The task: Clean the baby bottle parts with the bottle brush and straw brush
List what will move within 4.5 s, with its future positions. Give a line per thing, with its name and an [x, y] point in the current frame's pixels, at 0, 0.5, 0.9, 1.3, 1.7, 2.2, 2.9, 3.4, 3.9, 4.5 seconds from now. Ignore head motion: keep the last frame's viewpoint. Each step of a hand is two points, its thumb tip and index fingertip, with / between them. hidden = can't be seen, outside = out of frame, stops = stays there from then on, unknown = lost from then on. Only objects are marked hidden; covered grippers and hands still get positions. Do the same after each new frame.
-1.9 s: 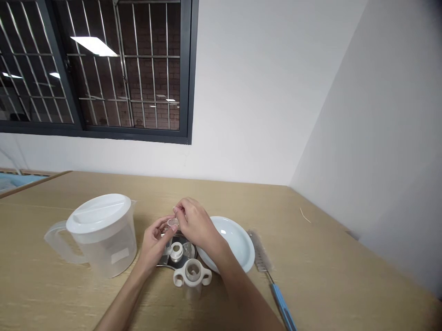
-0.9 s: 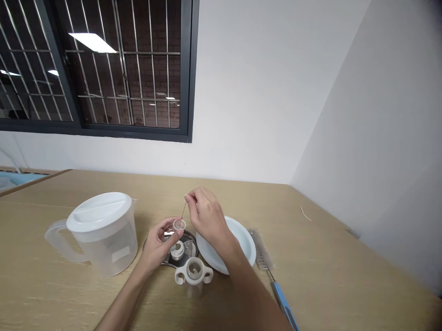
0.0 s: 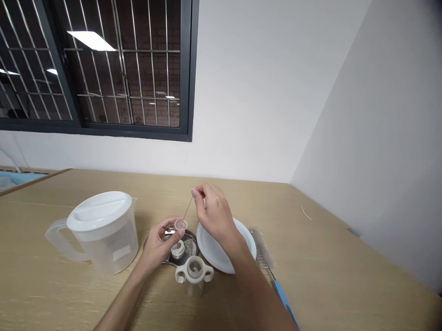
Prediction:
thin wire straw brush: [188, 209] [189, 207] [194, 206] [203, 205] [197, 205] [189, 211] [184, 211] stops
left hand: [184, 229]/[183, 219] [184, 230]/[184, 219] [185, 232]/[185, 220] [184, 231]/[185, 220] [186, 233]/[186, 220] [188, 234]/[186, 221] [184, 230]/[182, 218] [183, 229]/[180, 216] [179, 224]/[176, 214] [180, 227]/[179, 218]
right hand: [197, 191]/[195, 197] [200, 189]/[198, 195] [210, 184]/[208, 190] [223, 179]/[221, 184] [212, 182]/[210, 188] [195, 191]/[192, 196] [188, 194]/[186, 200] [187, 197]/[184, 203] [181, 204]/[179, 209] [186, 200]/[184, 204]

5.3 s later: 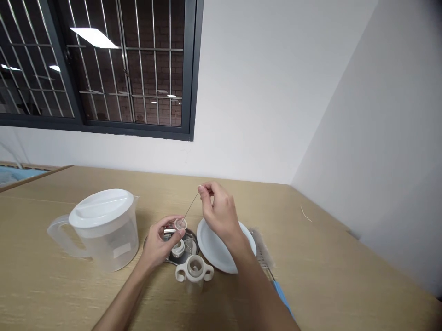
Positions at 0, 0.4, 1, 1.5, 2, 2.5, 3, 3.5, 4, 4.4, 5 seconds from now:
clear silicone bottle nipple: [180, 225] [179, 223] [183, 226] [181, 225] [171, 220] [179, 224] stops
thin wire straw brush: [191, 205] [201, 201] [190, 206] [183, 212] [184, 211] [185, 209] [191, 207] [193, 207] [193, 206] [187, 209] [180, 214]
left hand: [183, 229]/[182, 218] [181, 228]/[181, 216] [184, 230]/[184, 217] [184, 228]/[182, 216] [176, 222]/[176, 213] [181, 228]/[180, 218] stops
right hand: [202, 188]/[199, 193] [223, 179]/[221, 184] [203, 188]/[200, 194] [187, 198]/[185, 204] [176, 212]/[174, 216] [193, 196]/[192, 201] [202, 190]/[201, 196] [211, 186]/[210, 192] [211, 185]/[210, 191] [197, 191]/[196, 198] [184, 200]/[182, 206]

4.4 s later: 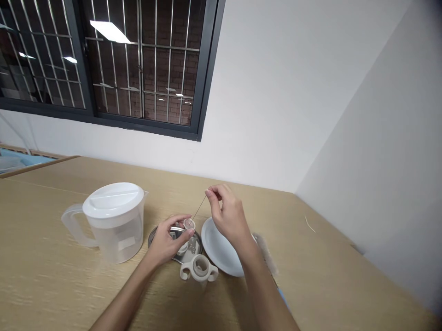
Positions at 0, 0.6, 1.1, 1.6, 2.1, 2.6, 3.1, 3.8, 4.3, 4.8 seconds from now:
clear silicone bottle nipple: [189, 225] [187, 223] [182, 218] [185, 222] [188, 224] [187, 224] [187, 224] [187, 223] [182, 218] [186, 220]
thin wire straw brush: [199, 208] [191, 212] [192, 210] [194, 209] [200, 207] [202, 205] [207, 205] [190, 209] stops
left hand: [192, 229]/[192, 217] [190, 227]/[187, 214] [186, 222]/[184, 210] [189, 227]/[188, 216] [190, 229]/[190, 216] [189, 229]/[190, 216] [188, 230]/[190, 216] [190, 228]/[189, 213] [185, 222]/[184, 209] [188, 225]/[186, 214]
right hand: [211, 191]/[208, 198] [196, 199]/[193, 204] [187, 208]/[186, 212] [202, 195]/[201, 201] [213, 191]/[212, 197] [218, 188]/[218, 195] [229, 184]/[229, 191] [198, 196]/[196, 202] [189, 207]/[187, 212] [201, 196]/[200, 202]

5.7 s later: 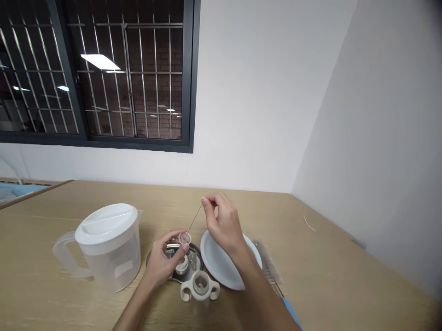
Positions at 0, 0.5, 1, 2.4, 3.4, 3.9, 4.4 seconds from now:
thin wire straw brush: [195, 219] [199, 218] [192, 220] [184, 227] [190, 222] stops
right hand: [206, 200]/[205, 206] [214, 196]/[213, 202] [202, 202]/[199, 208] [188, 218]/[186, 223] [197, 207]/[196, 213] [200, 205]/[197, 212] [201, 204]/[199, 210]

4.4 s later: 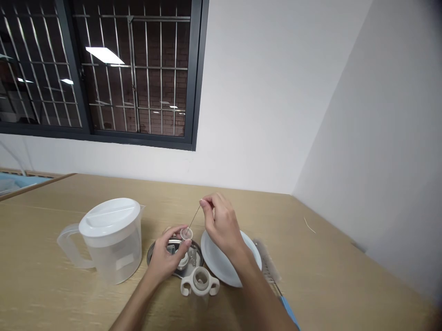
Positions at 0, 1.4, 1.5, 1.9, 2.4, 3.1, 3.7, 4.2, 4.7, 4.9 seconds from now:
clear silicone bottle nipple: [186, 234] [188, 237] [189, 237] [188, 236] [187, 236] [186, 235] [178, 228] [185, 232] [187, 236] [187, 236]
thin wire straw brush: [194, 217] [198, 216] [198, 217] [197, 217] [197, 217] [188, 223] [190, 220] [191, 219] [199, 216] [205, 215]
left hand: [188, 240]/[187, 228] [190, 241]/[190, 229] [190, 241]/[190, 229] [190, 240]/[189, 228] [190, 240]/[188, 228] [189, 239]/[187, 226] [182, 232]/[180, 222] [187, 237]/[185, 225] [191, 241]/[189, 229] [191, 241]/[188, 229]
right hand: [205, 201]/[202, 207] [212, 197]/[210, 202] [212, 197]/[209, 202] [209, 198]/[206, 205] [206, 197]/[204, 204] [191, 207]/[190, 214] [183, 219]/[181, 225] [199, 204]/[197, 209] [213, 196]/[210, 201] [223, 192]/[219, 199]

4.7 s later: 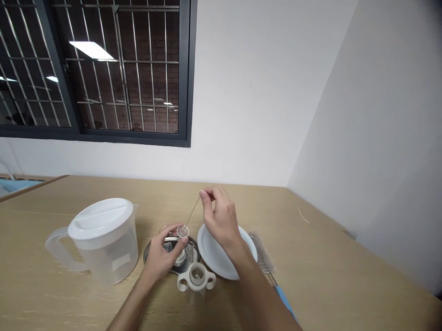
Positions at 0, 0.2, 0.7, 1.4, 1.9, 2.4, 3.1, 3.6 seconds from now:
clear silicone bottle nipple: [182, 233] [182, 233] [182, 233] [182, 233] [178, 228] [178, 229] [180, 233] [172, 238]
thin wire straw brush: [192, 212] [198, 211] [198, 209] [183, 219] [180, 220] [182, 218] [192, 212] [218, 199]
left hand: [185, 238]/[184, 226] [186, 238]/[184, 226] [185, 238]/[183, 225] [184, 237]/[182, 224] [181, 233]/[178, 221] [181, 234]/[178, 223] [182, 238]/[182, 225] [173, 243]/[176, 232]
right hand: [206, 192]/[202, 197] [215, 188]/[212, 194] [215, 187]/[213, 193] [186, 204]/[183, 210] [183, 212]/[181, 217] [187, 206]/[184, 210] [208, 192]/[206, 197] [244, 178]/[243, 185]

